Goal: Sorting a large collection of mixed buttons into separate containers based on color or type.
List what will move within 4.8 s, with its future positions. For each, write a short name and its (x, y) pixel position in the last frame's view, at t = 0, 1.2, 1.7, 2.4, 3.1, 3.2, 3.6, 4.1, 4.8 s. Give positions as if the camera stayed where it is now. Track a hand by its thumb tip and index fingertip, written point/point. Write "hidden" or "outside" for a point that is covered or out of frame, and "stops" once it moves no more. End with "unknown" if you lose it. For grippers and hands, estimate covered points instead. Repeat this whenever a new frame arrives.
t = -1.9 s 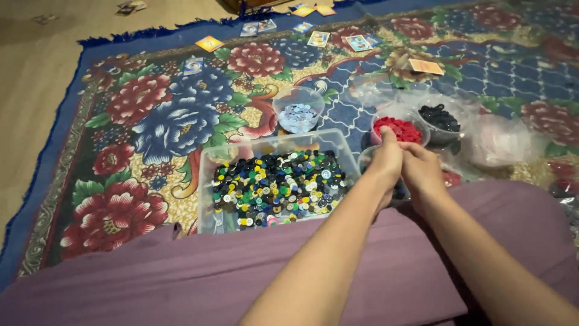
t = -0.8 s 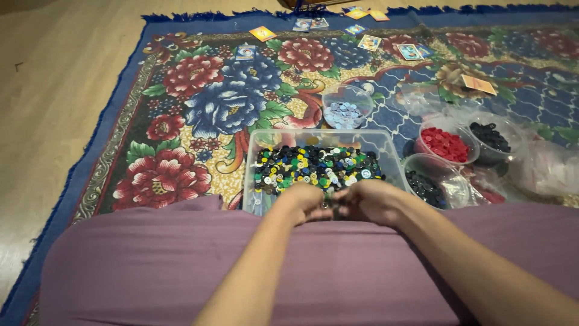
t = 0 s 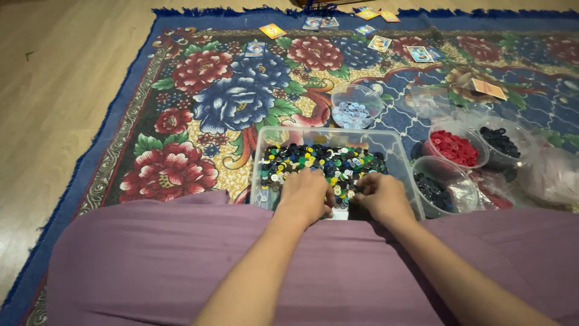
left hand: (329, 212)/(328, 209) (324, 211)/(322, 210) (330, 197)/(330, 201) (331, 206)/(325, 197) (334, 183)/(329, 189) (329, 179)/(328, 185) (323, 185)/(325, 190) (319, 193)/(324, 193) (324, 200)/(323, 203)
right hand: (359, 200)/(357, 187) (349, 190)/(352, 188) (388, 166)/(379, 167) (358, 190)/(355, 183) (372, 161)/(364, 175) (370, 162)/(365, 175) (375, 160)/(365, 168) (347, 209)/(346, 196) (358, 182)/(351, 186)

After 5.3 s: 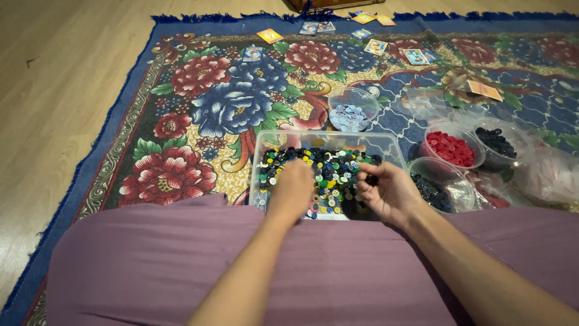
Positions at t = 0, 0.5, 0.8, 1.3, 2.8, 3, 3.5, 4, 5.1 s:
handful of dark buttons: (372, 180) (363, 182) (358, 182) (349, 184) (353, 179) (353, 178) (352, 174) (352, 169) (369, 184)
left hand: (305, 177)/(307, 180) (274, 158)/(298, 158) (286, 163)/(290, 167) (290, 169)/(298, 172) (292, 189)/(295, 186) (309, 175)/(310, 172) (309, 170)/(312, 168) (297, 152)/(300, 156) (360, 175)/(364, 172)
right hand: (372, 168)/(361, 164) (338, 182)/(336, 171) (340, 169)/(343, 177) (335, 162)/(338, 175) (347, 158)/(344, 167) (329, 172)/(333, 173) (328, 170)/(328, 170) (346, 147)/(341, 159) (369, 165)/(355, 171)

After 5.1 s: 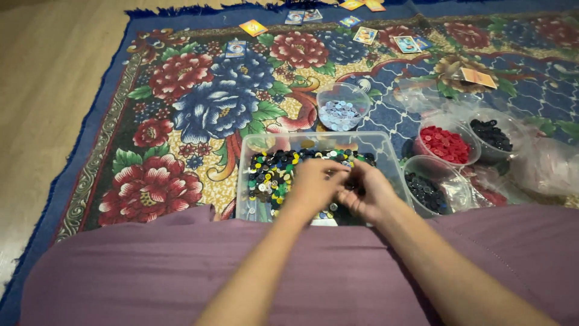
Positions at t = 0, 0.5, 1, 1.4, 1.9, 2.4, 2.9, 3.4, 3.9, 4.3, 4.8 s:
handful of dark buttons: hidden hidden hidden hidden hidden hidden hidden (344, 173) (370, 186) (365, 186) hidden
left hand: (346, 177)/(350, 173) (441, 120)/(435, 152) (387, 161)/(397, 154) (318, 181)/(330, 177) (302, 186)/(310, 184) (303, 183)/(312, 182) (307, 188)/(317, 187) (341, 182)/(342, 170) (317, 168)/(318, 165) (282, 173)/(296, 170) (300, 192)/(308, 187)
right hand: (355, 164)/(342, 171) (454, 130)/(440, 149) (448, 190)/(442, 173) (452, 213)/(442, 202) (425, 163)/(441, 165) (367, 192)/(359, 182) (361, 187)/(358, 181) (346, 170)/(342, 175) (361, 163)/(358, 172) (358, 175)/(346, 170) (325, 187)/(322, 179)

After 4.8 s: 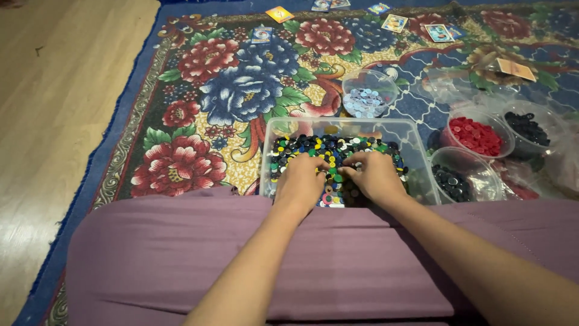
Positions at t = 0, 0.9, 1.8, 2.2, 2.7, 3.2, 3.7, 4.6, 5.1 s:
left hand: (320, 176)/(328, 172) (329, 169)/(332, 168) (336, 164)/(337, 158) (330, 161)/(331, 163) (333, 148)/(341, 153) (331, 163)/(330, 164) (334, 159)/(338, 163) (322, 160)/(328, 165) (329, 164)/(331, 169)
right hand: (345, 173)/(342, 165) (360, 157)/(362, 166) (351, 174)/(347, 170) (388, 147)/(381, 155) (357, 174)/(355, 166) (384, 151)/(375, 158) (386, 149)/(378, 161) (345, 178)/(345, 170) (352, 172)/(347, 172)

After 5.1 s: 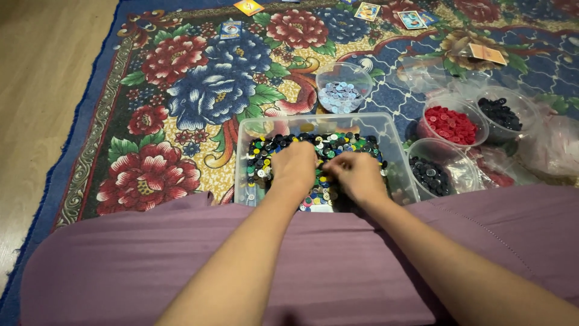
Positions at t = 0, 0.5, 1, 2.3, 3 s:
left hand: (308, 164)/(311, 168) (315, 154)/(318, 156) (297, 155)/(308, 150) (253, 148)/(261, 155) (284, 164)/(291, 169)
right hand: (331, 170)/(327, 170) (354, 141)/(348, 146) (338, 159)/(341, 154) (347, 153)/(361, 158) (317, 180)/(311, 171)

